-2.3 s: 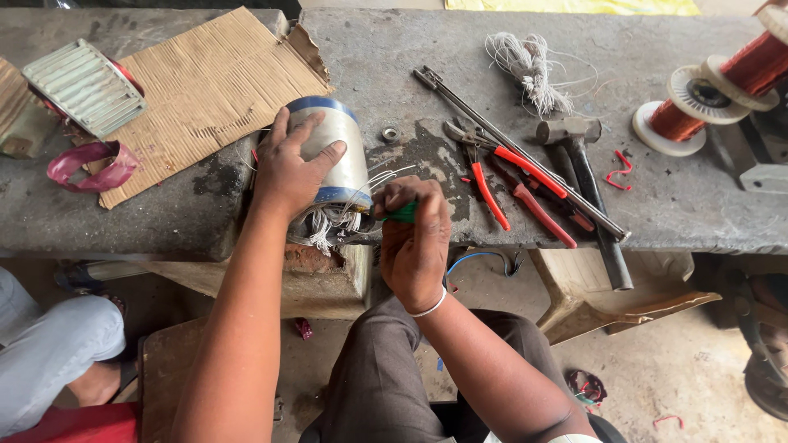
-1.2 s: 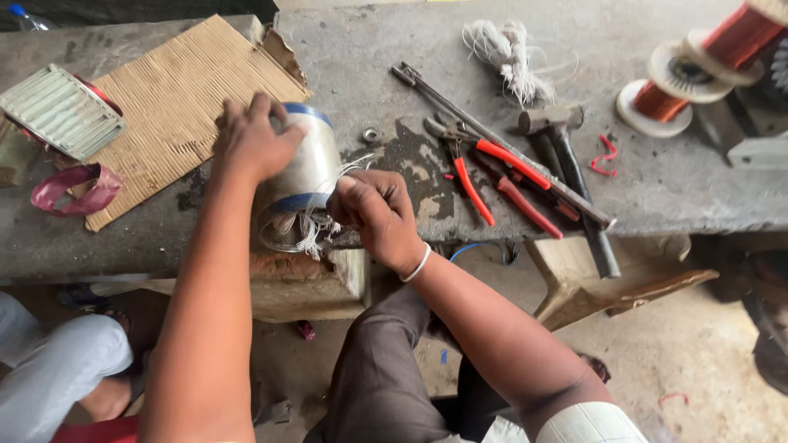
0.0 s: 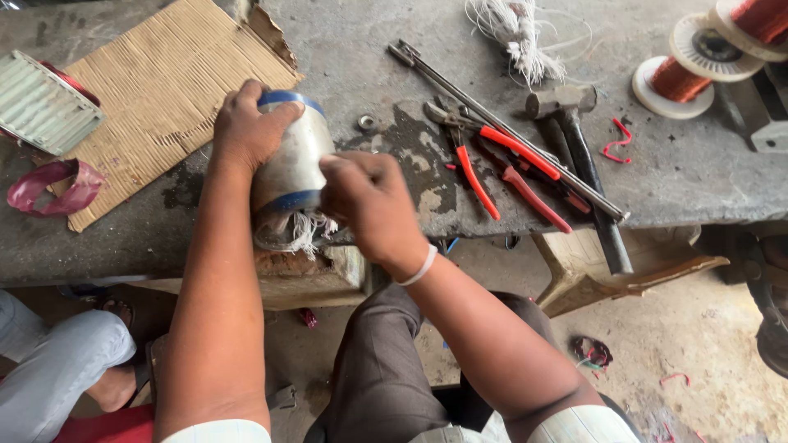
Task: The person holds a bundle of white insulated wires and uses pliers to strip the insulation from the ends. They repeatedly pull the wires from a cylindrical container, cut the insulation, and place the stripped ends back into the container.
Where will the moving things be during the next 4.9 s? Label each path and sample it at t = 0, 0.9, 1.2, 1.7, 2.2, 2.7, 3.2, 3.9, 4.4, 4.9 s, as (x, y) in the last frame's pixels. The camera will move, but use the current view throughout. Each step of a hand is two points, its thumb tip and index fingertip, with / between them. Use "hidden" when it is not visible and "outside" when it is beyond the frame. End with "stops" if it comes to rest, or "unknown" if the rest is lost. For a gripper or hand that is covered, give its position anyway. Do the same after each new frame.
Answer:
steel motor cylinder with blue bands and white wires: (293, 160) (298, 160) (303, 160) (301, 160) (319, 156) (320, 154) (325, 156) (330, 152) (314, 151) (312, 150)
green-handled screwdriver: hidden hidden (319, 265) (365, 258) (471, 155) (441, 143) stops
left hand: (296, 112)/(267, 94) (297, 104)/(268, 89) (300, 102)/(266, 90) (288, 105)/(260, 94) (311, 99)/(279, 84) (318, 99)/(281, 80) (328, 98)/(290, 76) (326, 85)/(300, 67) (344, 254)/(284, 211) (334, 236)/(283, 199)
right hand: (327, 165)/(329, 202) (374, 207)/(341, 226) (311, 300)/(313, 311) (394, 290)/(400, 296) (508, 160)/(496, 164) (364, 261)/(382, 160) (344, 219)/(369, 146) (344, 213)/(375, 154) (341, 221)/(370, 150) (343, 219)/(367, 147)

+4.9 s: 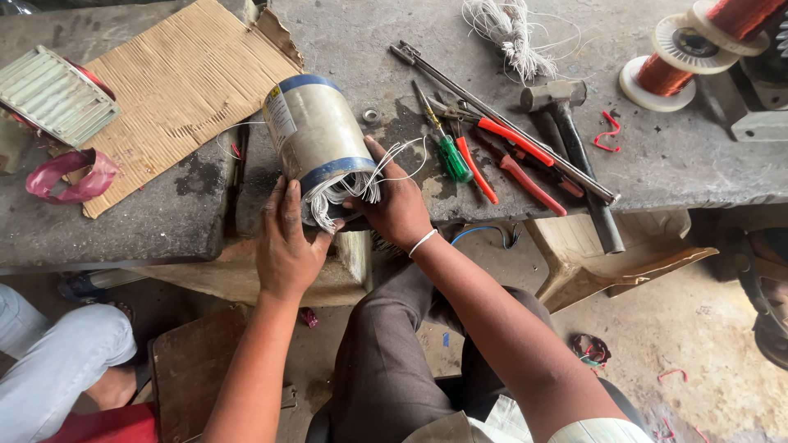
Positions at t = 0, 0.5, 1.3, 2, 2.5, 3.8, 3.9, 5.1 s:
steel motor cylinder with blue bands and white wires: (319, 139) (320, 136) (324, 137) (318, 165) stops
left hand: (339, 224)/(292, 184) (326, 210)/(292, 188) (336, 208)/(319, 201) (336, 243)/(331, 229) (355, 235)/(348, 222) (326, 272)/(306, 253) (325, 272)/(309, 254) (318, 262)/(304, 247)
right hand: (347, 207)/(371, 137) (345, 206)/(371, 138) (351, 188)/(376, 134) (363, 196)/(373, 152) (363, 198)/(375, 151) (356, 207)/(370, 153) stops

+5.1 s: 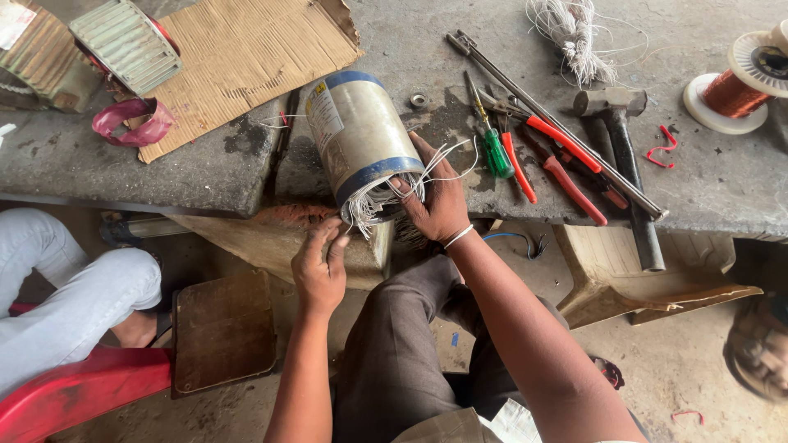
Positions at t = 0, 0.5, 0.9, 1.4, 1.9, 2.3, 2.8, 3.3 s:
steel motor cylinder with blue bands and white wires: (362, 139) (360, 139) (361, 140) (361, 140) (361, 140) (363, 140) (378, 147) (377, 131)
left hand: (346, 237)/(335, 220) (370, 246)/(332, 211) (349, 236)/(330, 211) (366, 241)/(332, 207) (356, 242)/(328, 209) (350, 238)/(330, 209) (383, 183)/(399, 156) (364, 235)/(349, 205)
right hand: (394, 183)/(415, 134) (392, 184)/(414, 135) (392, 184)/(414, 136) (391, 185)/(413, 137) (391, 185)/(414, 136) (394, 185)/(415, 136) (384, 191)/(409, 136) (421, 187)/(438, 137)

